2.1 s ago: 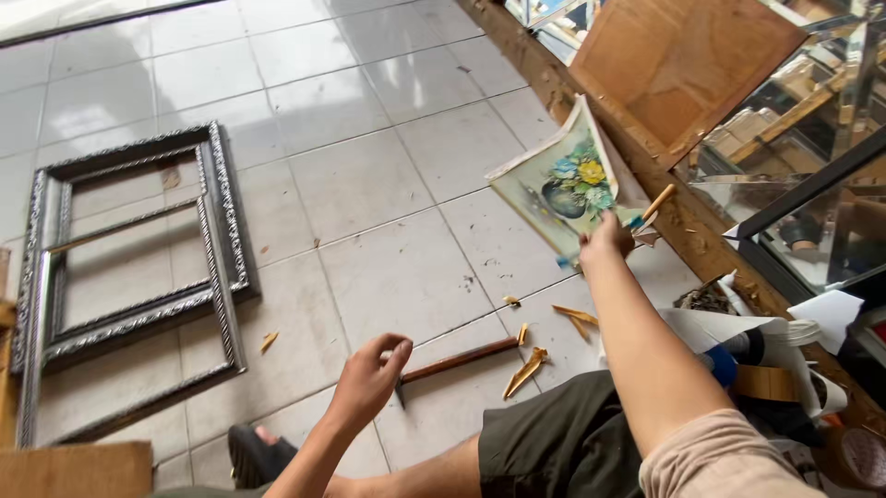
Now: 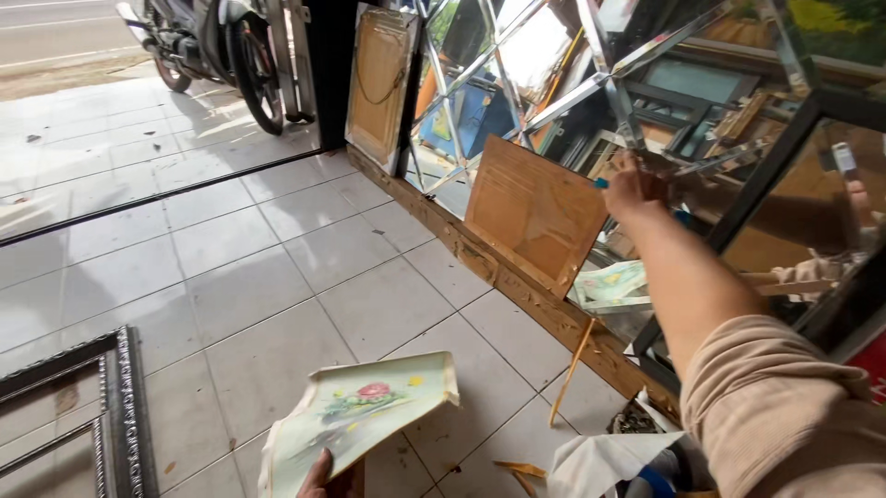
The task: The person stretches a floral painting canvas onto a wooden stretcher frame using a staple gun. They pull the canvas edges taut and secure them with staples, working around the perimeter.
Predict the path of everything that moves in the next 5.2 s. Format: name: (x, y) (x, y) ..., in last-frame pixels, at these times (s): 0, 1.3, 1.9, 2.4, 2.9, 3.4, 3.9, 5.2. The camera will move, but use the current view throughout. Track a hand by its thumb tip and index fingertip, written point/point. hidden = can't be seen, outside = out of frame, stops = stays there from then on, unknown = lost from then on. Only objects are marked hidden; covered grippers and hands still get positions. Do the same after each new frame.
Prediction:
floral painting canvas: (357, 412) (274, 476) (285, 471) (293, 472) (275, 450) (283, 443) (286, 444) (272, 446)
brown wooden backing board: (533, 214) outside outside outside (330, 485) hidden hidden hidden
metal stapler with blue tips: (609, 181) outside outside outside (421, 460) (425, 481) (427, 493) (413, 472)
left hand: (320, 445)/(309, 432) outside outside outside outside outside outside outside
right hand: (607, 186)/(617, 162) (407, 497)/(400, 495) outside/(407, 494) (395, 497)/outside (390, 441)/(405, 453) (395, 442)/(408, 453) (386, 472)/(408, 466) (383, 443)/(387, 430)

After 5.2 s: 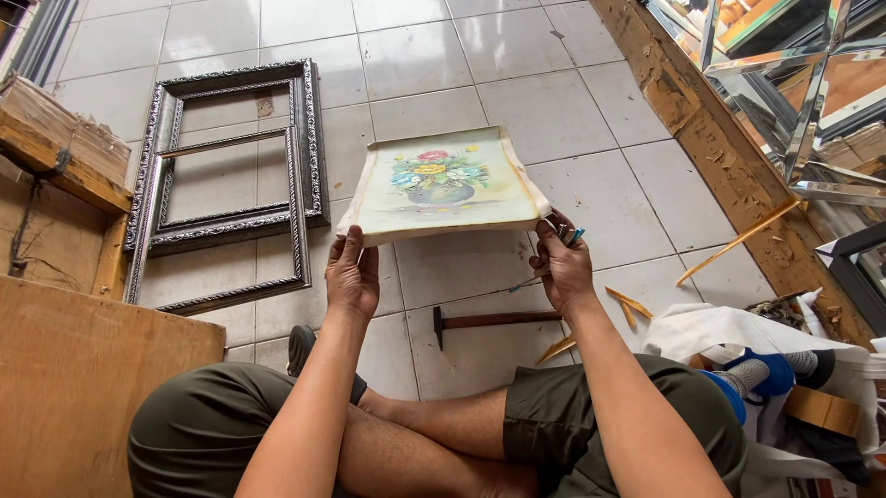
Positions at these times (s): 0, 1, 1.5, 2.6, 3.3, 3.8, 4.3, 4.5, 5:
floral painting canvas: (443, 184) (439, 184) (442, 186) (435, 187) (444, 155) (421, 148) (435, 139) stops
brown wooden backing board: hidden hidden hidden hidden (440, 207) (420, 206) (435, 201) (428, 198) (426, 199)
metal stapler with blue tips: (556, 256) (547, 258) (552, 257) (569, 233) (615, 179) (472, 151) (500, 132) (472, 197) (448, 182)
left hand: (352, 224)/(348, 231) (354, 224)/(347, 232) (360, 228)/(351, 241) (361, 208)/(326, 205) (349, 158)/(324, 152) (346, 159)/(298, 130) (429, 133)/(435, 130) (425, 130)/(426, 126) (425, 142)/(425, 136)
right hand: (539, 221)/(543, 214) (541, 213)/(541, 215) (546, 217)/(551, 217) (553, 196)/(564, 187) (559, 153)/(589, 117) (449, 138)/(447, 131) (463, 150)/(506, 95) (466, 177)/(491, 131) (465, 158)/(438, 199)

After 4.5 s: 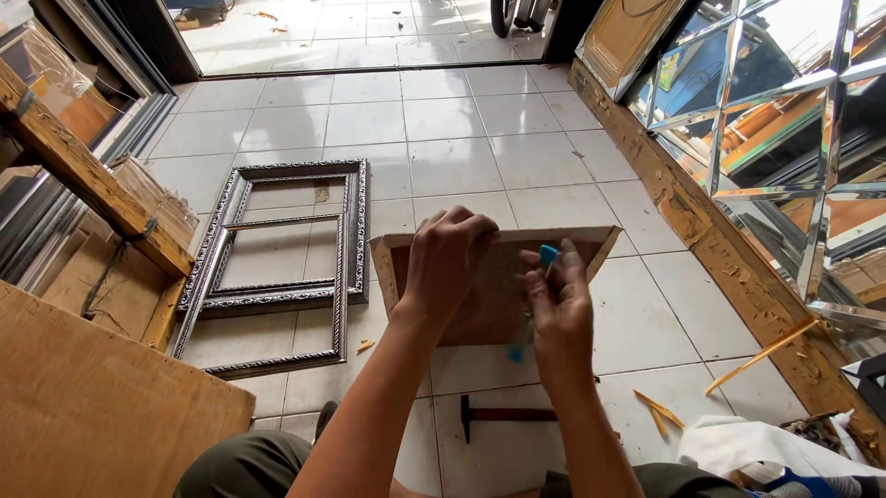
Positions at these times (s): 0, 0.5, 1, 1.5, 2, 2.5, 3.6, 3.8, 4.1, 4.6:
floral painting canvas: (498, 237) (500, 240) (500, 241) (501, 240) (510, 254) (559, 307) (510, 304) (500, 297) (495, 299) (487, 294)
brown wooden backing board: (491, 290) (490, 292) (493, 292) (493, 292) (505, 297) hidden (579, 337) (568, 335) hidden hidden
metal stapler with blue tips: (534, 293) (509, 278) (504, 277) (504, 265) (543, 325) (573, 373) (533, 381) (565, 379) (584, 378) (581, 346)
left hand: (494, 235)/(496, 231) (495, 245)/(494, 240) (498, 243)/(493, 239) (508, 250)/(496, 241) (507, 265)/(502, 252) (460, 281)/(463, 280) (470, 354)/(453, 344) (451, 341)/(424, 339) (436, 340)/(427, 350) (431, 338)/(414, 344)
right hand: (532, 277)/(552, 242) (525, 260)/(498, 292) (515, 252)/(488, 276) (512, 256)/(488, 256) (523, 333)/(533, 337) (593, 343)/(560, 350) (517, 361)/(518, 366) (565, 346)/(566, 368) (581, 339)/(578, 362) (571, 330)/(579, 335)

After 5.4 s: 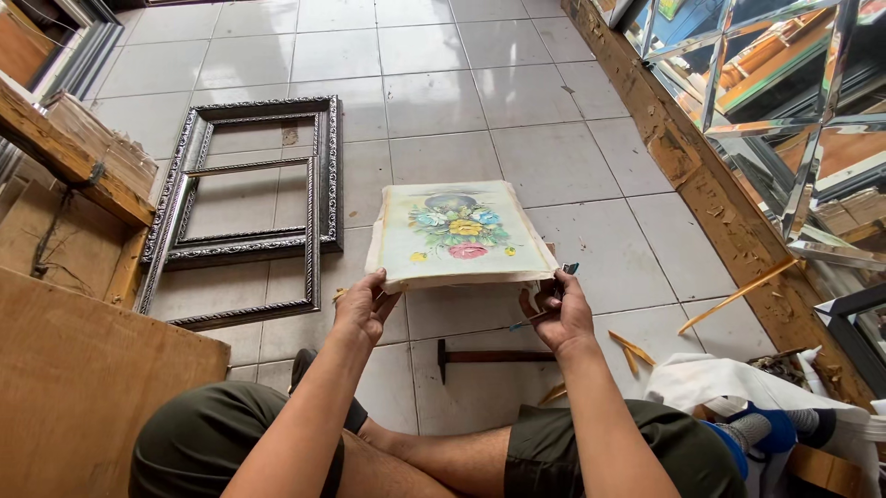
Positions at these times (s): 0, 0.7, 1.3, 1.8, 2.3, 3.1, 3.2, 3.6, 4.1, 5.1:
floral painting canvas: (457, 232) (458, 229) (462, 228) (463, 225) (461, 224) (468, 224) (474, 227) (482, 210) (481, 195) (485, 182)
metal stapler with blue tips: (551, 290) (550, 284) (565, 280) (563, 271) (567, 266) (570, 264) (597, 249) (627, 237) (635, 228) (535, 205)
left hand: (386, 268)/(378, 276) (376, 264)/(378, 270) (373, 255)/(376, 261) (374, 249)/(368, 249) (372, 250)/(366, 249) (368, 232)/(366, 232) (359, 219)/(351, 219) (356, 189)/(330, 200) (380, 187)/(371, 205) (492, 177)/(489, 195)
right hand: (555, 273)/(553, 277) (553, 260)/(550, 259) (558, 258)/(558, 263) (558, 250)/(563, 254) (564, 248)/(564, 252) (569, 237)/(570, 247) (593, 225)/(593, 234) (610, 204)/(619, 217) (607, 193)/(629, 210) (496, 184)/(505, 199)

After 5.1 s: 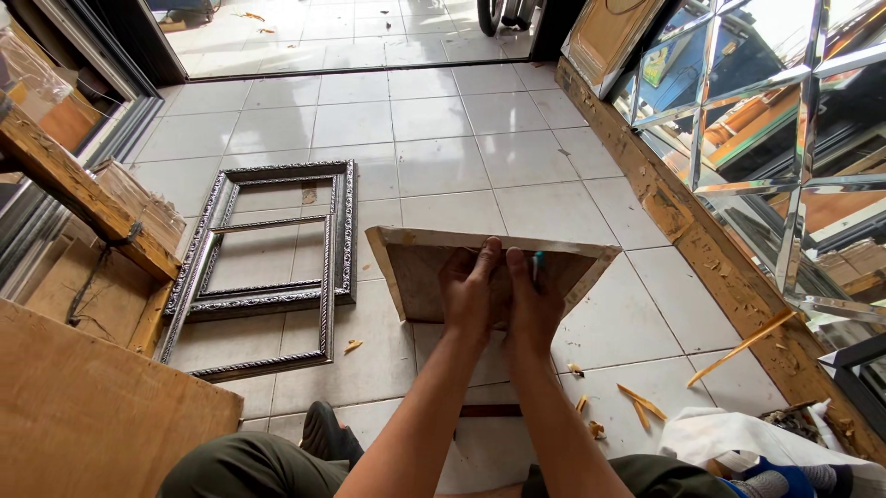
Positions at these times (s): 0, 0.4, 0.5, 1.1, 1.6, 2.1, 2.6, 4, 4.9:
floral painting canvas: (491, 242) (488, 234) (487, 233) (493, 230) (486, 215) (486, 214) (486, 213) (521, 295) (473, 309)
brown wooden backing board: (491, 285) (488, 281) (487, 280) (486, 279) (478, 269) (477, 267) (474, 268) hidden hidden
metal stapler with blue tips: (537, 263) (534, 248) (530, 245) (523, 244) (508, 257) (487, 238) (483, 246) (543, 361) (514, 373)
left hand: (497, 239)/(495, 254) (495, 225)/(493, 247) (492, 220)/(492, 245) (493, 229)/(479, 213) (474, 222)/(480, 210) (473, 219)/(482, 208) (469, 218)/(482, 211) (440, 337)/(446, 358) (452, 331)/(455, 347)
right hand: (501, 245)/(509, 257) (490, 218)/(499, 232) (491, 218)/(498, 232) (498, 233)/(501, 238) (501, 241)/(501, 242) (493, 229)/(476, 249) (489, 224)/(469, 247) (537, 334)/(536, 332) (502, 335)/(505, 347)

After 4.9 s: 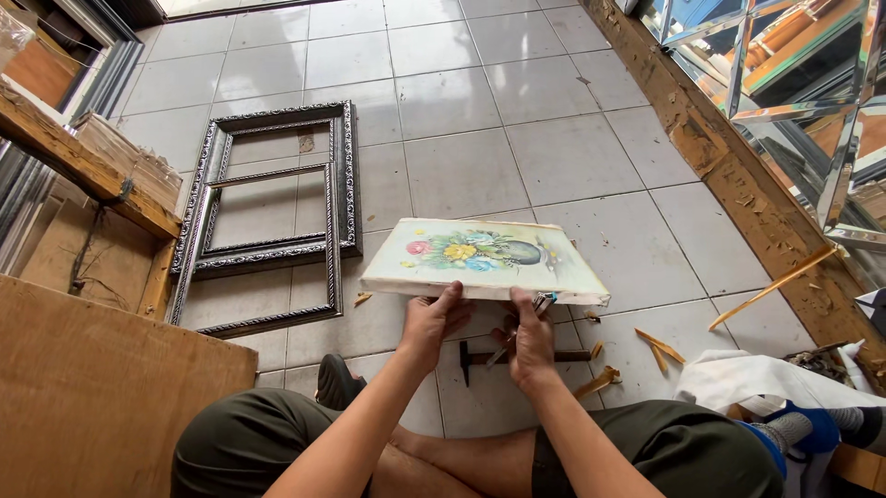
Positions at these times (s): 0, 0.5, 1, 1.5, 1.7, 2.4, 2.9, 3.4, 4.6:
floral painting canvas: (482, 257) (487, 258) (486, 241) (482, 239) (482, 242) (474, 239) (483, 232) (479, 219) (479, 222)
metal stapler with blue tips: (526, 322) (554, 275) (554, 255) (535, 254) (536, 257) (505, 243) (506, 242) (519, 254) (483, 255)
left hand: (461, 281)/(464, 296) (462, 246)/(462, 262) (460, 227)/(458, 251) (460, 233)/(458, 250) (486, 240)/(484, 254) (485, 234)/(488, 245) (480, 237)/(478, 221) (471, 223)/(472, 213) (471, 225)/(473, 217)
right hand: (514, 283)/(516, 295) (523, 250)/(527, 274) (520, 233)/(528, 267) (510, 239)/(527, 277) (512, 241)/(528, 279) (503, 244)/(501, 222) (503, 239)/(499, 219) (511, 257)/(513, 252) (497, 227)/(470, 263)

